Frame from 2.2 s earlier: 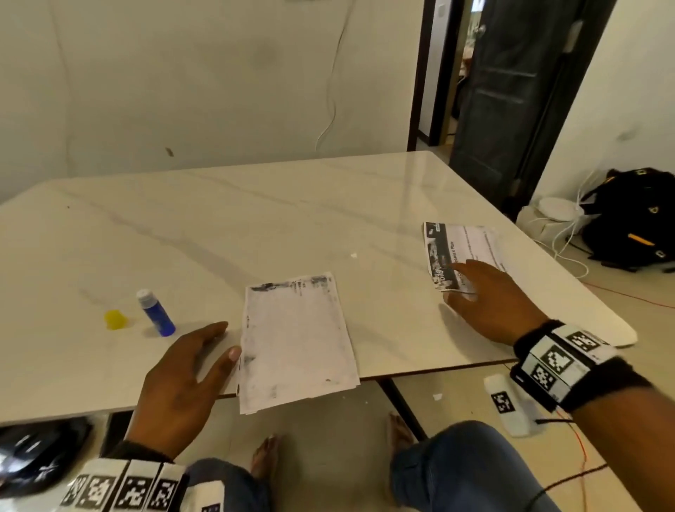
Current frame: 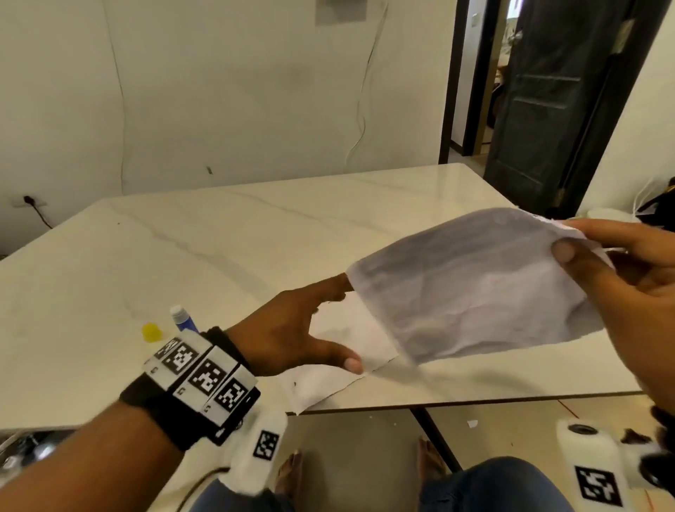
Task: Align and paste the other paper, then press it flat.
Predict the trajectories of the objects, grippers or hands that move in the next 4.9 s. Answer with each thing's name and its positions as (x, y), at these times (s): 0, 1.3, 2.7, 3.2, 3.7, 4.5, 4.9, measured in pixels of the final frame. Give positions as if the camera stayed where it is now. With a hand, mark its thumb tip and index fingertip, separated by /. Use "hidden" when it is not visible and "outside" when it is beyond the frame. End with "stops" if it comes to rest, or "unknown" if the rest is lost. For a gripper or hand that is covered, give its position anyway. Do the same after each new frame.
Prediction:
white paper sheet with dark smudged edge: (335, 354) (335, 354) (335, 354) (335, 354) (335, 354) (338, 349) (350, 353)
printed paper sheet with blank back: (480, 285) (336, 324) (340, 338) (341, 339) (340, 339) (342, 340) (353, 347)
left hand: (364, 360)/(367, 272) (261, 329)/(260, 341) (270, 343)/(262, 360) (272, 344)/(264, 360) (276, 347)/(266, 362) (317, 381)/(299, 341) (317, 372)/(318, 318)
right hand: (573, 246)/(556, 223) (401, 294)/(408, 306) (396, 315)/(409, 323) (395, 321)/(409, 326) (397, 324)/(413, 322) (383, 352)/(386, 333) (361, 344)/(360, 319)

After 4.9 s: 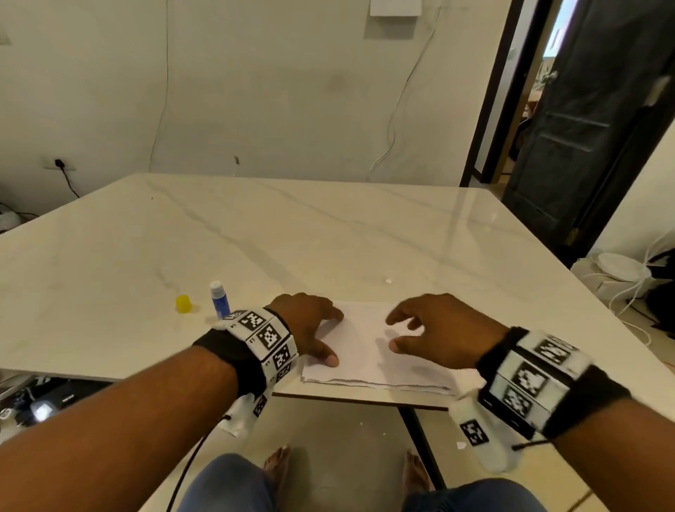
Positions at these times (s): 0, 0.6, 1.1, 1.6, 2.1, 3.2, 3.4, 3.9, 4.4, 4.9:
left hand: (338, 362)/(342, 313) (359, 356)/(344, 323) (362, 329)/(339, 326) (388, 346)/(373, 308) (325, 331)/(317, 319) (332, 322)/(314, 315) (328, 350)/(325, 311) (320, 362)/(328, 309) (321, 368)/(320, 320) (320, 365)/(327, 311)
right hand: (387, 341)/(385, 318) (356, 362)/(364, 304) (423, 356)/(431, 310) (421, 358)/(427, 308) (420, 318)/(428, 318) (323, 431)/(312, 365) (325, 395)/(318, 377) (301, 397)/(325, 339) (353, 360)/(395, 331) (403, 360)/(417, 332)

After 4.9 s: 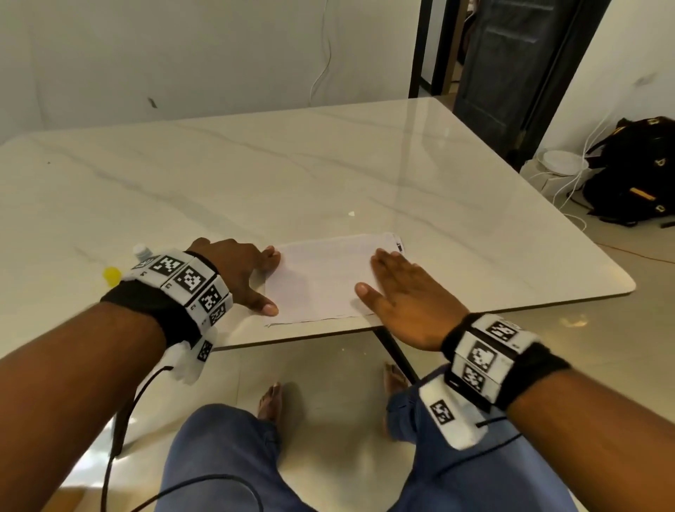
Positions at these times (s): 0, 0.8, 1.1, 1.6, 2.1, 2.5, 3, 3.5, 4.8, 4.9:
white paper sheet with dark smudged edge: (333, 280) (333, 280) (333, 280) (333, 280) (333, 280) (333, 280) (330, 296) (316, 252) stops
printed paper sheet with blank back: (333, 279) (333, 279) (333, 279) (333, 279) (333, 279) (333, 279) (330, 294) (316, 254) stops
left hand: (278, 309)/(278, 254) (344, 304)/(328, 245) (301, 303)/(281, 249) (299, 305)/(281, 248) (303, 303)/(282, 249) (307, 305)/(283, 249) (259, 300)/(290, 252) (232, 206)/(246, 237) (159, 267)/(121, 261) (172, 266)/(124, 254)
right hand: (359, 287)/(372, 258) (384, 291)/(383, 254) (375, 286)/(377, 249) (335, 310)/(330, 243) (382, 307)/(378, 256) (421, 380)/(408, 295) (410, 300)/(390, 297) (388, 247)/(390, 261) (409, 247)/(399, 244) (411, 246)/(401, 244)

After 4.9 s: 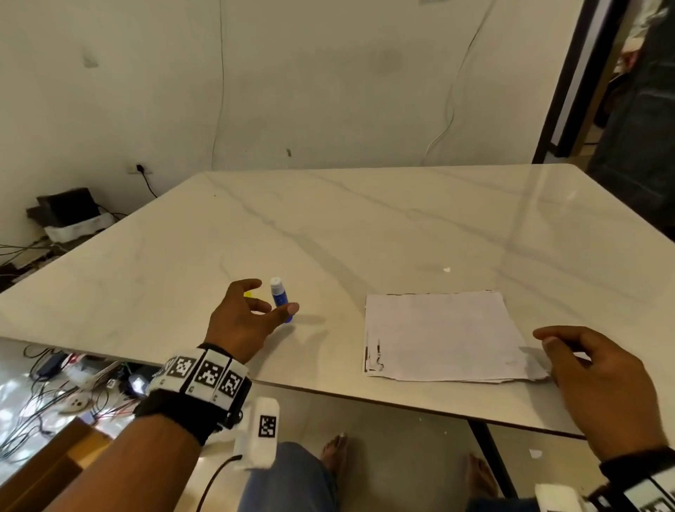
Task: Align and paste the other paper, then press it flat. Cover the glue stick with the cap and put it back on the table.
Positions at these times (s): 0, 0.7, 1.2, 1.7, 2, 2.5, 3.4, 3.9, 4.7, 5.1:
blue glue stick: (281, 300) (379, 299) (477, 331) (470, 331) (474, 334) (481, 340) (486, 346) stops
left hand: (296, 303)/(260, 283) (392, 308)/(395, 301) (486, 341)/(491, 334) (472, 335)/(478, 328) (478, 339)/(482, 330) (479, 353)/(488, 345) (492, 356)/(494, 344) (490, 355)/(494, 343) (486, 356)/(490, 344) (480, 347)/(489, 338)
right hand: (549, 336)/(535, 330) (531, 333)/(513, 330) (506, 345)/(491, 363) (504, 337)/(483, 352) (496, 352)/(496, 340) (492, 362)/(495, 353) (496, 367)/(495, 361) (498, 364)/(491, 360) (495, 371)/(490, 350) (492, 371)/(496, 366)

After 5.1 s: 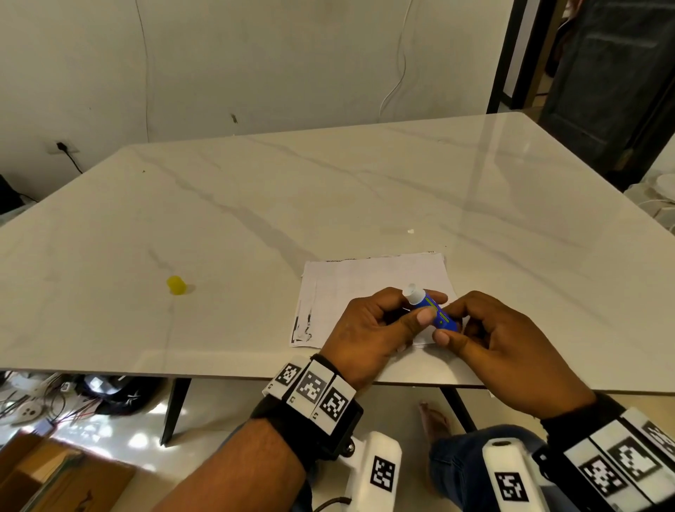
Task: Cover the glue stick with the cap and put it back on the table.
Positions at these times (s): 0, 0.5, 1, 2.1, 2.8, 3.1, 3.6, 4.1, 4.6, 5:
right hand: (435, 334)/(440, 328) (434, 331)/(439, 328) (433, 334)/(440, 331) (437, 332)/(437, 334) (428, 341)/(441, 331) (434, 331)/(427, 325) (435, 334)/(422, 315) (428, 338)/(429, 305) (430, 353)/(436, 306) (438, 342)/(441, 276)

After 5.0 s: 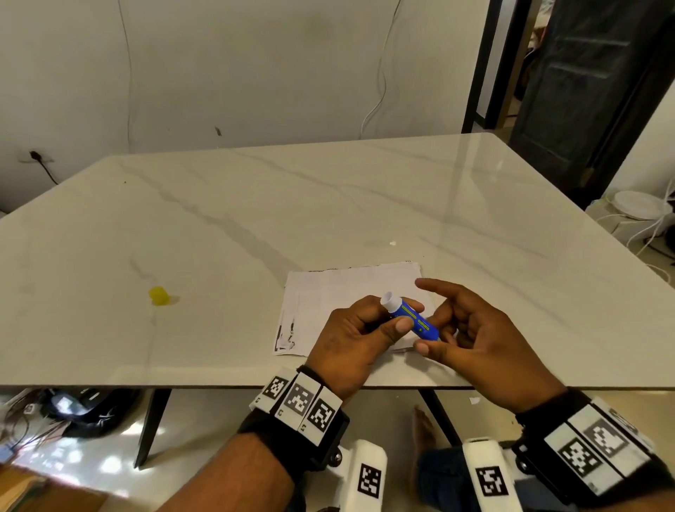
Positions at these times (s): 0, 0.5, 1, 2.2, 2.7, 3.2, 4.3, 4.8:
blue glue stick: (411, 318) (410, 315) (404, 312) (409, 305) (410, 307) (408, 313) (266, 251) (192, 254)
yellow glue stick cap: (158, 296) (158, 296) (158, 296) (157, 292) (264, 270) (374, 298) (249, 228) (179, 230)
left hand: (404, 316)/(415, 307) (401, 316)/(412, 308) (398, 310)/(412, 301) (175, 297)/(169, 268) (254, 271)/(259, 263) (361, 300)/(367, 284) (260, 238)/(256, 218) (184, 234)/(176, 222)
right hand: (416, 346)/(418, 283) (419, 343)/(412, 329) (425, 328)/(412, 341) (440, 320)/(418, 304) (423, 326)/(413, 319) (421, 328)/(414, 311) (418, 337)/(412, 296) (416, 341)/(406, 305)

